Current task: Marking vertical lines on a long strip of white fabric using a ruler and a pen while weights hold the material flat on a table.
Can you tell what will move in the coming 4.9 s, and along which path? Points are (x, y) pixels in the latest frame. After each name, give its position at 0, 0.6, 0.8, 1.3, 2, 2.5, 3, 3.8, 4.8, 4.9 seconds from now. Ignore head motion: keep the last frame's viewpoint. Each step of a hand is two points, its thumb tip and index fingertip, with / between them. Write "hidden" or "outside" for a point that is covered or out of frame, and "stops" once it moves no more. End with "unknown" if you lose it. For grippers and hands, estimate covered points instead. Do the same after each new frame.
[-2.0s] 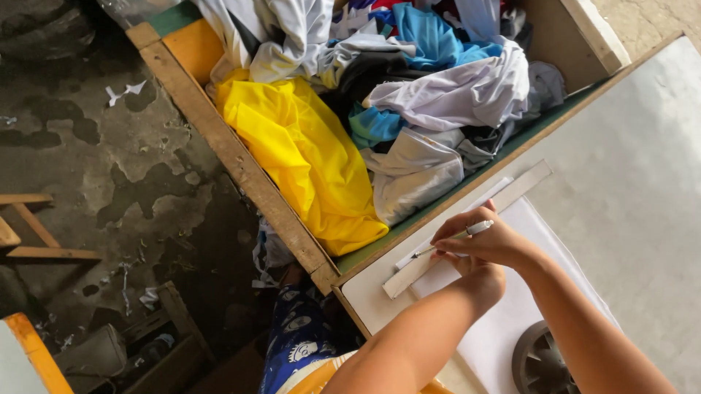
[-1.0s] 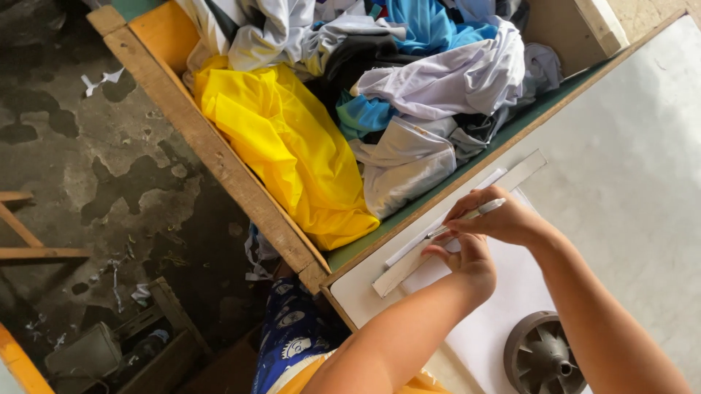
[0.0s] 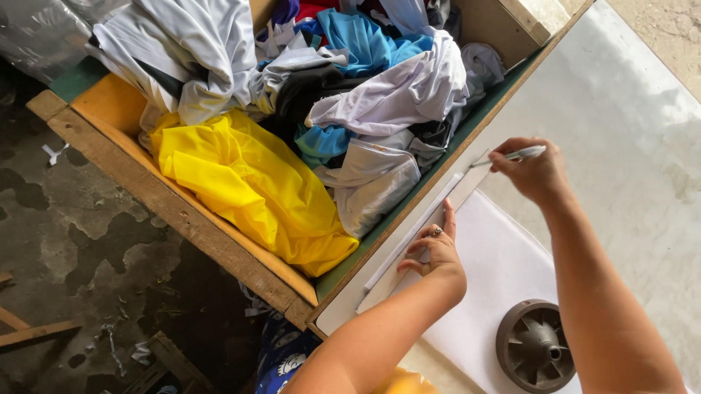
flat metal ruler: (425, 232) (431, 232) (428, 229) (429, 234) (439, 244) stops
white ballpoint pen: (508, 158) (431, 237) (536, 207) (433, 260) (434, 287) (431, 290) (433, 291) (431, 297) stops
left hand: (399, 268)/(442, 217) (401, 262)/(419, 239) (404, 266)/(449, 213) (395, 270)/(446, 203) (422, 260)/(459, 205) (429, 259)/(460, 213) (429, 260)/(463, 212) (422, 271)/(464, 212) stops
right hand: (490, 162)/(490, 157) (414, 236)/(419, 235) (521, 187)/(509, 178) (392, 274)/(423, 254) (409, 290)/(429, 272) (409, 292)/(426, 271) (407, 293)/(426, 273) (395, 304)/(422, 279) stops

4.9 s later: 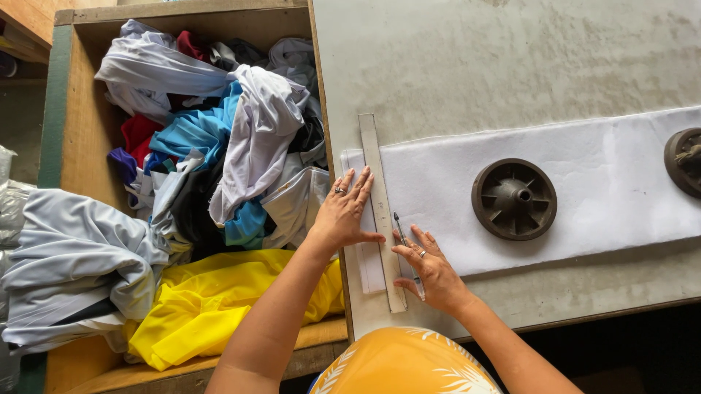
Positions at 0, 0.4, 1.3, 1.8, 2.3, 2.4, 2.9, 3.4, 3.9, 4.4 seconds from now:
flat metal ruler: (382, 212) (382, 213) (382, 215) (383, 212) (390, 213) (395, 214) stops
white ballpoint pen: (409, 255) (409, 255) (397, 175) (440, 318) (419, 270) (427, 273) stops
left hand: (385, 246)/(371, 177) (386, 250)/(371, 177) (384, 252)/(374, 178) (387, 250)/(378, 177) (396, 247)/(391, 178) (402, 246)/(400, 180) (400, 223)/(392, 174) (399, 224)/(389, 174) (401, 240)/(389, 174) (401, 246)/(389, 173)
right hand: (392, 284)/(390, 249) (392, 284)/(390, 250) (387, 172)/(383, 152) (420, 310)/(422, 323) (404, 293)/(402, 260) (412, 293)/(408, 264) stops

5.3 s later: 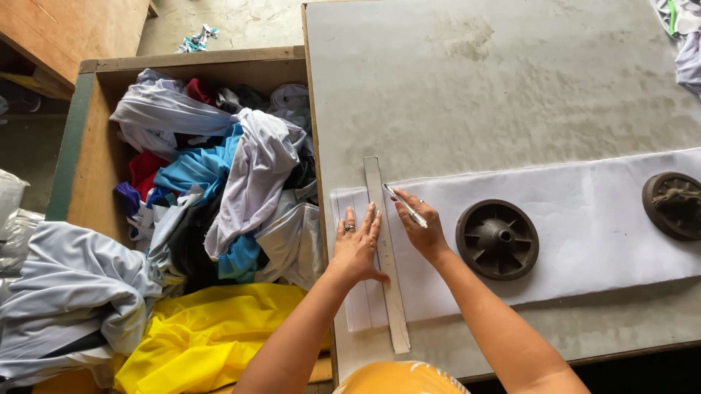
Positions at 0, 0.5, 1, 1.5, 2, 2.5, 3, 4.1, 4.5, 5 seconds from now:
flat metal ruler: (387, 254) (386, 251) (387, 254) (402, 254) stops
white ballpoint pen: (406, 207) (428, 309) (423, 313) (433, 310) (432, 311) (434, 313) (433, 309) (432, 312) (432, 311) (439, 263)
left hand: (388, 286)/(377, 214) (388, 284)/(378, 213) (390, 281)/(380, 210) (407, 282)/(396, 212) stops
right hand: (397, 203)/(394, 188) (414, 303)/(406, 292) (405, 331)/(405, 306) (419, 328)/(413, 299) (420, 330)/(414, 299) (421, 330)/(415, 300) (420, 328)/(414, 299) (422, 329)/(414, 301) (422, 328)/(413, 301) (424, 266)/(419, 241)

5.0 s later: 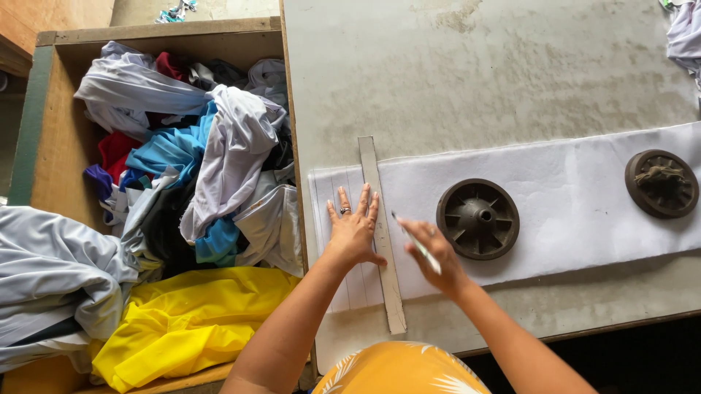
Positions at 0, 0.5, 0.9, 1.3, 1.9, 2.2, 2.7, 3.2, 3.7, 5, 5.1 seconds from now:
flat metal ruler: (381, 235) (382, 235) (383, 231) (382, 235) (398, 233) stops
white ballpoint pen: (418, 244) (399, 186) (447, 336) (410, 289) (425, 290) stops
left hand: (386, 266)/(375, 195) (382, 266)/(375, 197) (389, 266)/(378, 192) (386, 267)/(377, 193) (404, 265)/(390, 192) stops
right hand: (403, 247)/(399, 222) (385, 183)/(383, 167) (422, 326)/(416, 321) (393, 311)/(394, 277) (413, 308)/(408, 277) stops

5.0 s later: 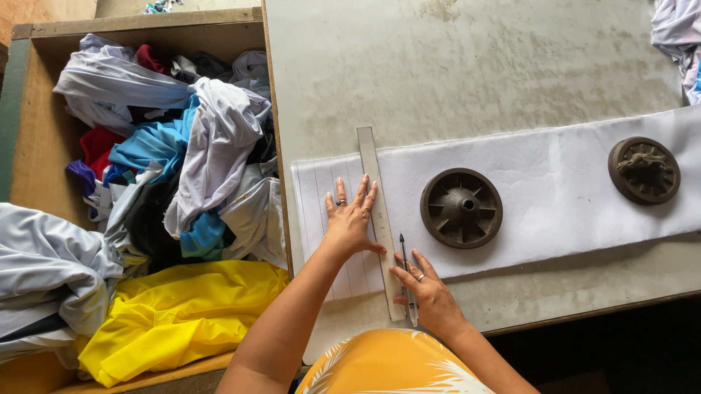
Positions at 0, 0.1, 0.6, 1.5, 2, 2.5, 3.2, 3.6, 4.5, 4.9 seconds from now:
white ballpoint pen: (409, 279) (409, 279) (408, 279) (408, 280) (409, 278) (410, 277) (409, 201) (396, 171) (464, 217) (478, 203)
right hand: (399, 297)/(393, 268) (398, 297)/(393, 268) (399, 296)/(391, 268) (402, 296)/(392, 268) (403, 294)/(393, 268) (406, 292)/(393, 266) (393, 199)/(391, 175) (386, 167)/(382, 152) (448, 226)/(453, 203) (477, 207)/(468, 207)

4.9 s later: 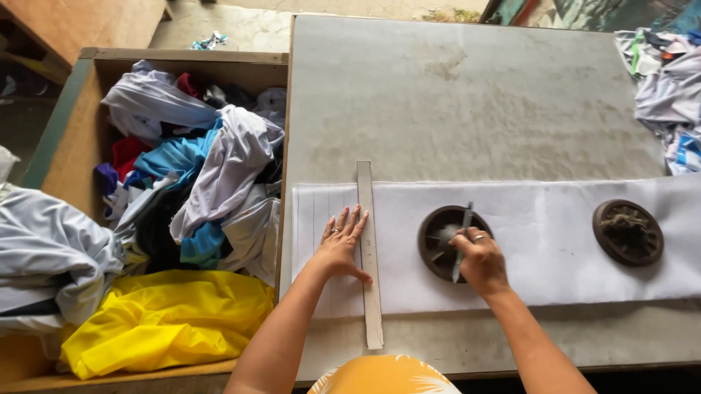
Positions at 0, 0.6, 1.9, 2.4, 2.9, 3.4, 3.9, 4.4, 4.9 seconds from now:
flat metal ruler: (369, 255) (374, 253) (386, 251) stops
white ballpoint pen: (462, 242) (391, 280) (401, 281) (403, 285) (404, 287) (403, 287) (402, 286) (413, 213) (403, 214)
round dark ribbed metal weight: (456, 243) (489, 240) stops
left hand: (372, 287)/(365, 213) (377, 282)/(372, 214) (379, 244)/(380, 210) (386, 278)/(380, 211) (384, 279)/(380, 211) stops
right hand: (461, 245)/(452, 244) (380, 298)/(378, 276) (392, 299)/(388, 280) (385, 306)/(387, 280) (385, 304)/(386, 281) (385, 305)/(386, 279) (384, 306)/(386, 282) (404, 208)/(400, 194) (393, 209)/(391, 198)

